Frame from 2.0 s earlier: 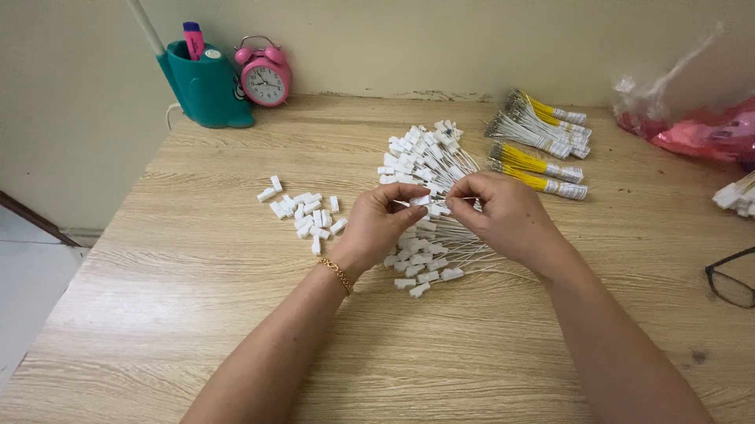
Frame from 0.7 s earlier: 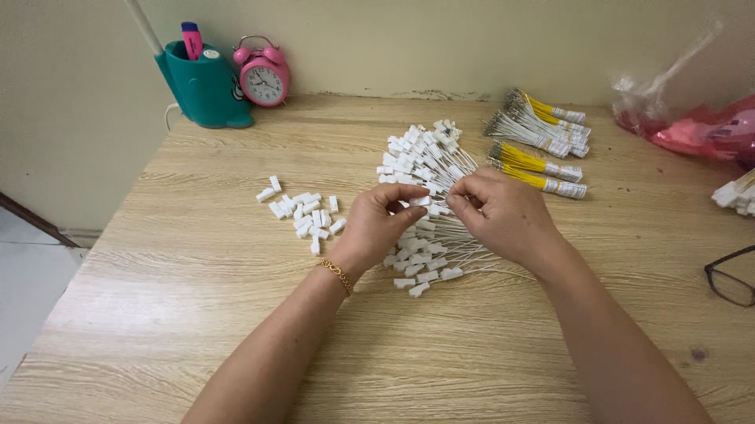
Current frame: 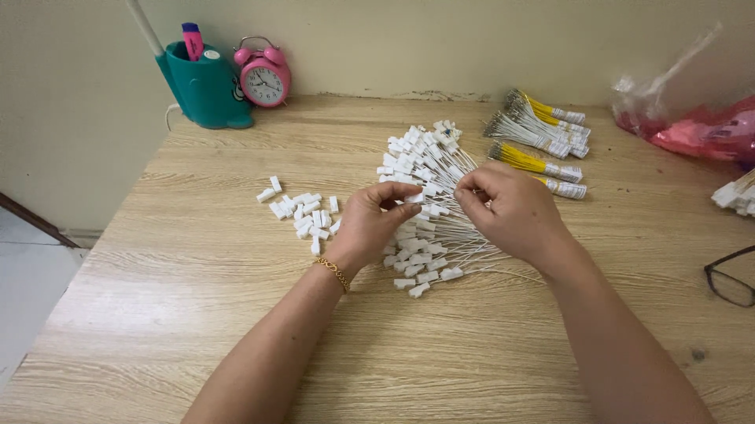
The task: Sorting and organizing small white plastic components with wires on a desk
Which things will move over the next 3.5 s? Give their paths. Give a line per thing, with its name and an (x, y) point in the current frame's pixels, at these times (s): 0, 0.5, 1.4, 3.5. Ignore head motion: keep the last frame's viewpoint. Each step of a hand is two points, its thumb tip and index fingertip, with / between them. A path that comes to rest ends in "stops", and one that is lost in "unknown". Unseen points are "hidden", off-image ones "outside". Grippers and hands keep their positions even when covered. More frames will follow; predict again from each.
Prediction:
heap of white connector housings: (304, 212) (304, 212) (304, 212) (300, 172)
left hand: (423, 210)/(421, 191) (426, 210)/(424, 191) (428, 211)/(425, 192) (351, 182)/(346, 174)
right hand: (459, 195)/(461, 198) (454, 198)/(456, 204) (447, 205)/(450, 208) unknown

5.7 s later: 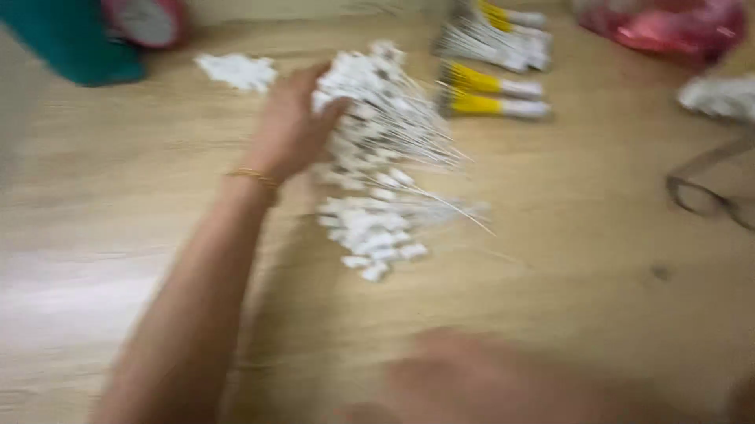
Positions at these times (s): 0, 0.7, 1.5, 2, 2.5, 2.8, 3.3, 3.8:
pile of white wires with connectors: (377, 159) (377, 193) (376, 213) (373, 204) (367, 200) stops
cluster of tiny white plastic pieces: hidden (385, 49) (385, 49) (385, 49) (385, 49) (394, 61) (380, 51) (325, 51)
left hand: (344, 108)/(330, 73) (362, 85)/(357, 69) (338, 80)/(339, 61) (346, 78)/(349, 74) (354, 64)/(358, 56) (395, 59)/(405, 57) (371, 69)/(382, 65) (404, 66)/(407, 61)
right hand: outside (357, 134)/(370, 100) (382, 125)/(389, 94) (389, 151)/(390, 127) (397, 96)/(409, 92) (400, 116)/(408, 117) (406, 146)/(411, 147) (407, 154)/(405, 137)

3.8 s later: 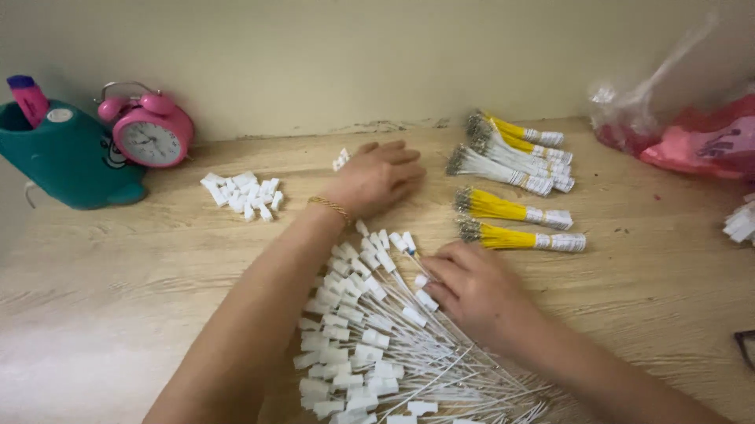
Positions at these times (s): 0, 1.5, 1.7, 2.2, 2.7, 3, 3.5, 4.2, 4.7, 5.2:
pile of white wires with connectors: (380, 336) outside outside outside outside outside stops
cream wire with white and blue connector: (419, 264) (431, 271) (426, 263) (405, 191) (390, 199) stops
bundle of yellow wires: (525, 239) (525, 239) (525, 239) (525, 239) (514, 237) (533, 242) (480, 307) (475, 324) (465, 323) (450, 319)
white printed paper wrapper: (560, 243) (560, 243) (560, 243) (560, 243) (556, 249) (554, 253) (546, 311) (525, 281) (503, 288) (489, 294)
left hand: (419, 184)/(421, 177) (383, 346)/(376, 297) (399, 311)/(388, 259) (408, 338)/(414, 301) (392, 355)/(404, 319) (392, 337)/(409, 306) (485, 333)/(475, 284) (494, 341)/(477, 280) (482, 338)/(470, 283) (466, 327)/(451, 293)
right hand: (425, 287)/(422, 264) (418, 266)/(422, 259) (415, 262)/(424, 258) (381, 186)/(392, 189) (508, 217)/(506, 203) (541, 257)/(540, 235) (522, 307)/(524, 264) (491, 281)/(498, 288) (497, 279)/(502, 281) (487, 283)/(493, 287)

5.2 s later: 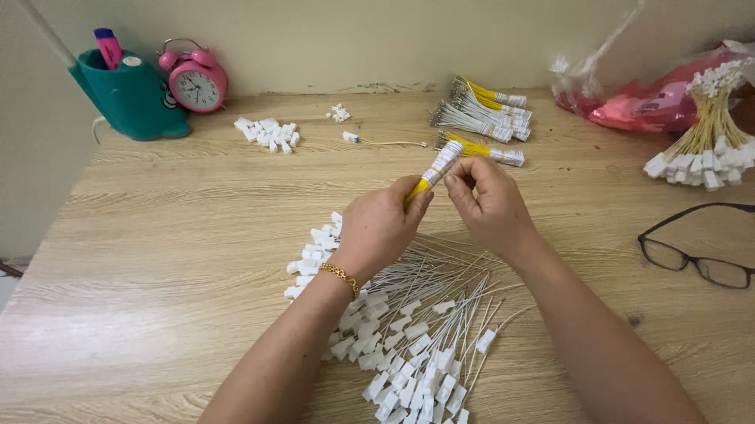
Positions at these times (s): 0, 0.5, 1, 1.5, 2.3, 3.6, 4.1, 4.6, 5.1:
bundle of yellow wires: (420, 190) (423, 191) (426, 193) (413, 206) (410, 197) (415, 199) (412, 197) (409, 190) (412, 197)
white printed paper wrapper: (444, 163) (446, 161) (441, 165) (427, 181) (427, 175) (433, 172) (432, 174) (429, 167) (434, 180)
left hand: (431, 196)/(424, 186) (431, 199)/(425, 183) (427, 202)/(427, 192) (418, 212)/(410, 205) (416, 207)/(404, 205) (422, 205)/(411, 195) (419, 204)/(409, 199) (413, 199)/(401, 195) (417, 200)/(421, 180)
right hand: (448, 175)/(453, 180) (447, 176)/(452, 180) (443, 178)/(447, 179) (434, 192)/(435, 197) (429, 202)/(432, 203) (432, 187)/(437, 188) (435, 191)/(441, 197) (421, 197)/(431, 185) (450, 168)/(449, 175)

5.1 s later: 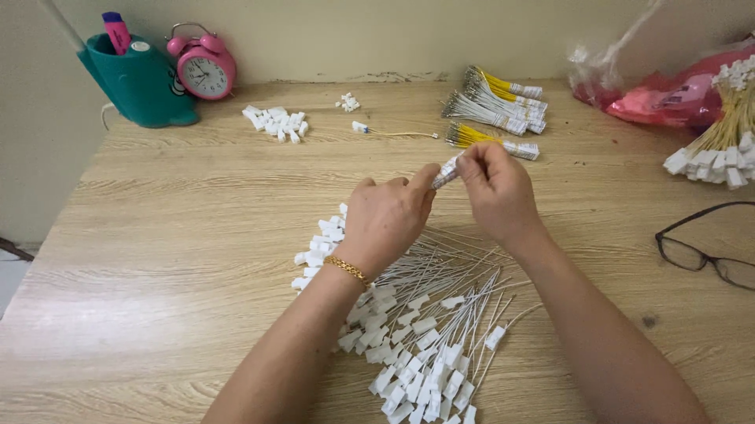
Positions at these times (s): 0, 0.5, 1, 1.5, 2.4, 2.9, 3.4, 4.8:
bundle of yellow wires: (423, 190) (421, 179) (421, 186) (400, 171) (402, 179) (419, 188) (428, 180) (485, 222)
white printed paper wrapper: (448, 172) (451, 154) (450, 169) (420, 141) (425, 153) (452, 170) (517, 150) (83, 216)
left hand: (429, 192)/(434, 172) (428, 184)/(445, 174) (430, 189)/(432, 181) (408, 162)/(419, 174) (409, 182)/(414, 184) (423, 197)/(418, 165) (424, 189)/(419, 211) (85, 235)/(93, 228)
right hand: (463, 161)/(462, 168) (468, 159)/(475, 168) (469, 149)/(469, 156) (451, 170)/(450, 175) (617, 139)/(623, 131) (442, 161)/(451, 144) (517, 165)/(529, 126) (483, 217)/(474, 178)

